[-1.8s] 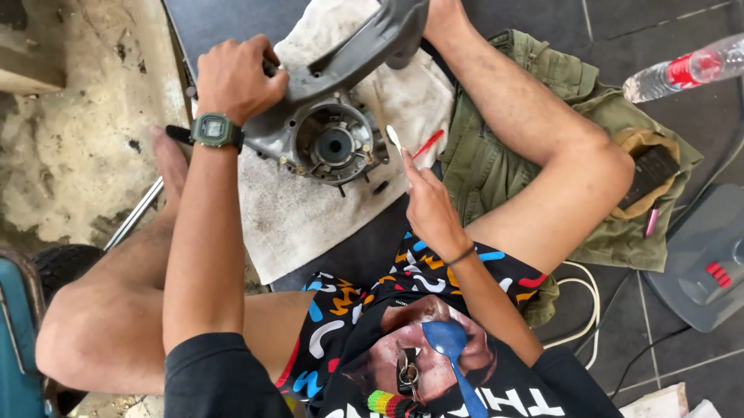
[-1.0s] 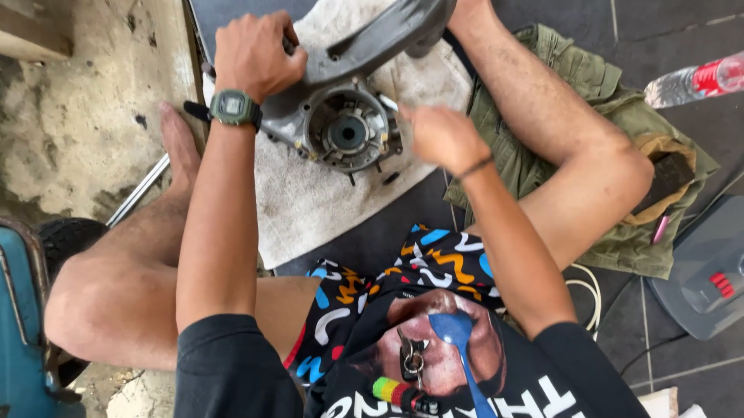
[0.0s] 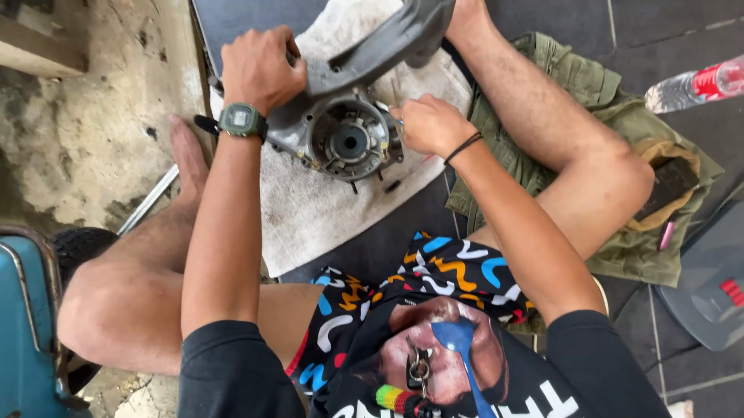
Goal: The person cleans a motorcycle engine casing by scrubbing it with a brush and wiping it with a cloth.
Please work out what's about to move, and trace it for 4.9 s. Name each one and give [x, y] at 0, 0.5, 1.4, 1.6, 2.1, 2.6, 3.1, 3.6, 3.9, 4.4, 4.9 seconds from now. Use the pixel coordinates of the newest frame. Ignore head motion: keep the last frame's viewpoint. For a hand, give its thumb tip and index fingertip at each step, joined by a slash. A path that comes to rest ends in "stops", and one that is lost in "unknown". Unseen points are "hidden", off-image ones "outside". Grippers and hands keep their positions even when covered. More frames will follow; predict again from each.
white and blue toothbrush: [396, 114] [401, 113] [394, 127] [398, 137] [391, 133] [393, 130] [389, 144] [394, 163] [396, 167] [395, 157] [399, 157]
left hand: [291, 53]/[285, 54] [285, 59]/[282, 57] [286, 56]/[281, 54] [285, 57]/[280, 55] [288, 58]/[279, 55] [288, 54]/[279, 52] [286, 62]/[277, 60] [279, 60]/[275, 60] [279, 64]/[274, 67] [288, 64]/[278, 63] [289, 60]/[280, 59]
right hand: [416, 129]/[395, 115] [425, 132]/[403, 120] [404, 154]/[393, 120] [415, 166]/[400, 135] [400, 164]/[388, 129] [405, 165]/[393, 128] [397, 165]/[391, 136] [402, 184]/[396, 157] [399, 194]/[396, 160] [406, 185]/[395, 153] [404, 187]/[399, 150]

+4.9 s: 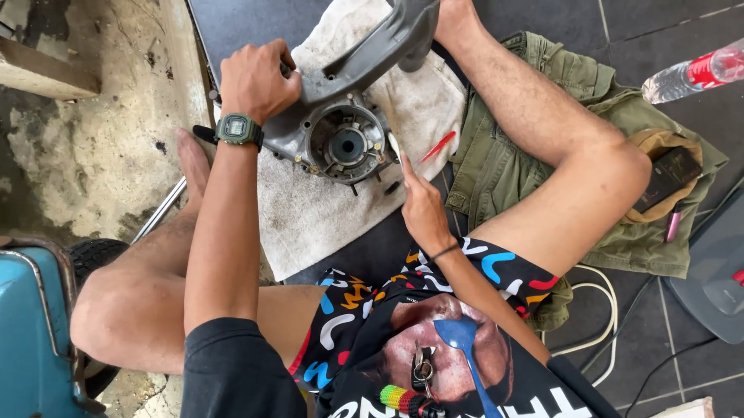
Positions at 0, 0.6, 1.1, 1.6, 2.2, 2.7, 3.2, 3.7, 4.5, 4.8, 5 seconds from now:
white and blue toothbrush: [403, 159] [402, 155] [408, 161] [397, 144] [408, 155] [401, 133] [727, 211] [705, 190] [707, 178] [710, 178] [690, 189]
left hand: [291, 68]/[282, 67] [290, 71]/[284, 68] [289, 74]/[285, 67] [283, 81]/[279, 77] [281, 79]/[277, 74] [283, 76]/[280, 72] [280, 73]/[278, 71] [279, 70]/[275, 68] [275, 73]/[272, 71] stops
right hand: [410, 189]/[404, 153] [412, 185]/[403, 147] [417, 195]/[409, 154] [412, 180]/[400, 134] [422, 190]/[415, 148] [416, 167]/[406, 124] [688, 215]/[697, 201] [694, 220]/[693, 199] [698, 206]/[694, 187] [698, 207]/[695, 187] [682, 218]/[675, 200]

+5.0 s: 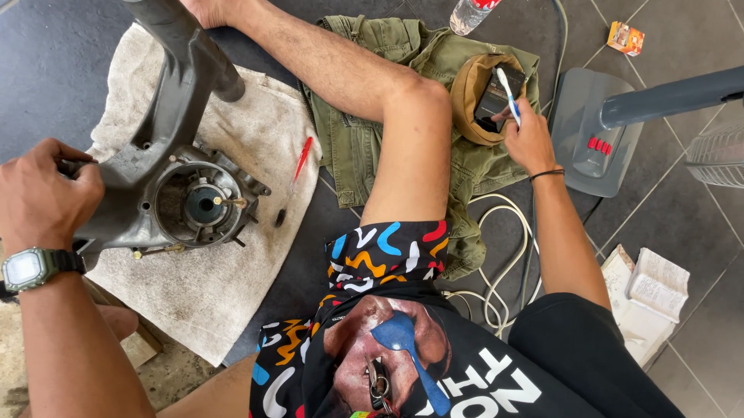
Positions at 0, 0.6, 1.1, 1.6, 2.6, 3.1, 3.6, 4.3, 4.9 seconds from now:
white and blue toothbrush: [511, 100] [515, 105] [524, 90] [528, 84] [550, 34] [237, 178] [250, 194] [231, 181] [230, 188]
grey metal engine casing: [165, 163] [165, 163] [166, 162] [165, 165] [175, 159] [173, 176] [170, 181] [169, 182] [165, 186]
left hand: [71, 168]/[73, 164] [74, 169]/[74, 165] [73, 170]/[74, 168] [72, 172]/[74, 169] [94, 157]/[85, 154] [98, 168]/[87, 167] [106, 176]/[97, 174] [102, 184]/[96, 180] [94, 191]/[86, 188]
right hand: [518, 126]/[507, 113] [522, 131]/[512, 116] [531, 117]/[522, 104] [533, 114]/[524, 97] [544, 60]/[529, 31] [268, 199]/[236, 175] [279, 215]/[251, 191] [258, 197]/[233, 178] [252, 197]/[224, 180]

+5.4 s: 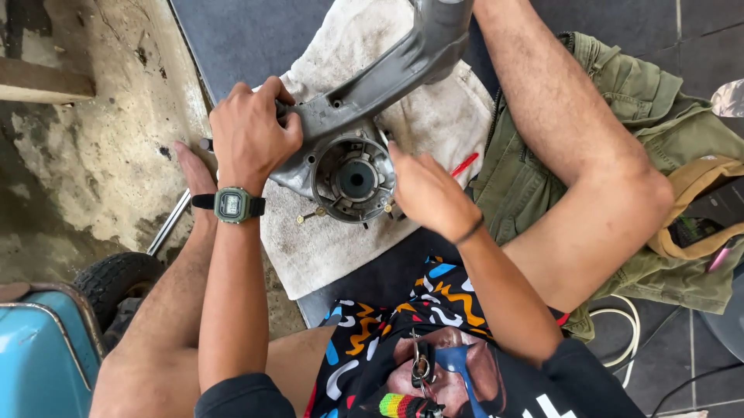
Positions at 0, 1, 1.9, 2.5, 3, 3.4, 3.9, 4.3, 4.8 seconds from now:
white and blue toothbrush: [392, 150] [405, 155] [412, 181] [414, 184] [412, 184] [410, 171] [414, 197] [415, 190] [403, 163]
left hand: [286, 112]/[279, 104] [288, 115]/[283, 103] [291, 113]/[287, 107] [289, 103]/[283, 95] [293, 101]/[285, 92] [295, 97]/[286, 92] [292, 99]/[283, 92] [288, 99]/[280, 90] [286, 101]/[281, 97]
right hand: [405, 181]/[393, 152] [433, 183]/[403, 152] [442, 212]/[417, 178] [423, 218]/[412, 185] [418, 216]/[413, 181] [419, 209]/[411, 167] [421, 233]/[416, 190] [425, 225]/[418, 182] [424, 209]/[408, 152]

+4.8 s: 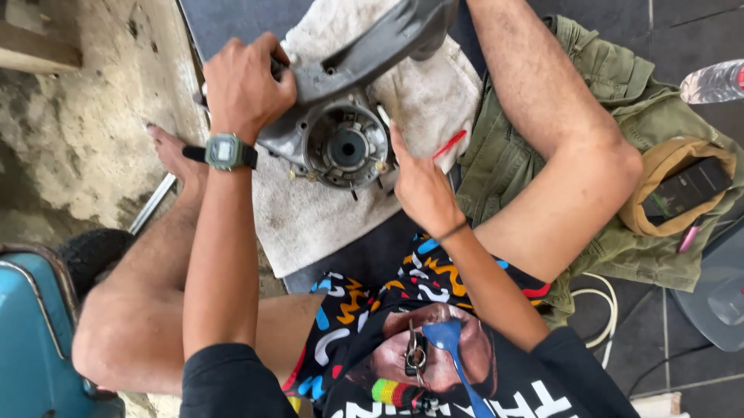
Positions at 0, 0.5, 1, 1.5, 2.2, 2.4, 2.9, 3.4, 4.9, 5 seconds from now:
white and blue toothbrush: [392, 130] [406, 148] [393, 126] [409, 167] [405, 154] [397, 124] [401, 149] [516, 195] [672, 221] [620, 214]
grey metal engine casing: [336, 101] [336, 106] [338, 106] [337, 105] [336, 99] [339, 100] [334, 95] [333, 88] [341, 79] [343, 79]
left hand: [279, 67]/[274, 63] [277, 74]/[271, 70] [283, 73]/[278, 66] [283, 64]/[275, 62] [283, 60]/[273, 56] [283, 54]/[275, 53] [273, 53]/[268, 50] [271, 48]/[265, 45] [275, 43]/[270, 42] [277, 48]/[273, 44]
right hand: [412, 176]/[397, 120] [425, 179]/[407, 131] [418, 160]/[395, 115] [423, 203]/[410, 156] [423, 193]/[409, 142] [414, 162]/[397, 113] [420, 193]/[404, 139] [511, 232]/[508, 215] [664, 238]/[666, 219] [615, 248]/[628, 209]

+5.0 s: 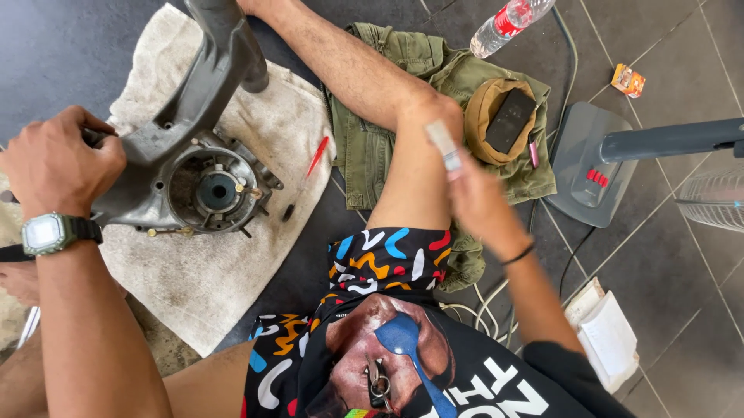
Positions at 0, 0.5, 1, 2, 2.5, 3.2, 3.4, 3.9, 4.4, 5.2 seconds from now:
white and blue toothbrush: [449, 154] [242, 161] [247, 170] [271, 184] [246, 166] [241, 165] [240, 163] [246, 162] [233, 158] [243, 151]
grey metal engine casing: [184, 145] [178, 150] [181, 158] [181, 155] [178, 158] [174, 160] [171, 158] [172, 158] [174, 153] [167, 133]
left hand: [97, 142]/[93, 140] [94, 147]/[89, 138] [99, 143]/[92, 143] [99, 138]/[93, 138] [98, 142]/[90, 142] [92, 145]/[84, 145] [86, 142]/[79, 144] [87, 143]/[82, 143] [105, 135]/[22, 73] [93, 117]/[83, 119]
right hand: [459, 181]/[452, 149] [282, 191]/[238, 155] [276, 194]/[243, 162] [305, 214]/[270, 177] [281, 188]/[247, 152] [273, 184]/[241, 154] [270, 182]/[241, 155] [280, 182]/[243, 159] [255, 171]/[230, 151] [281, 180]/[243, 147]

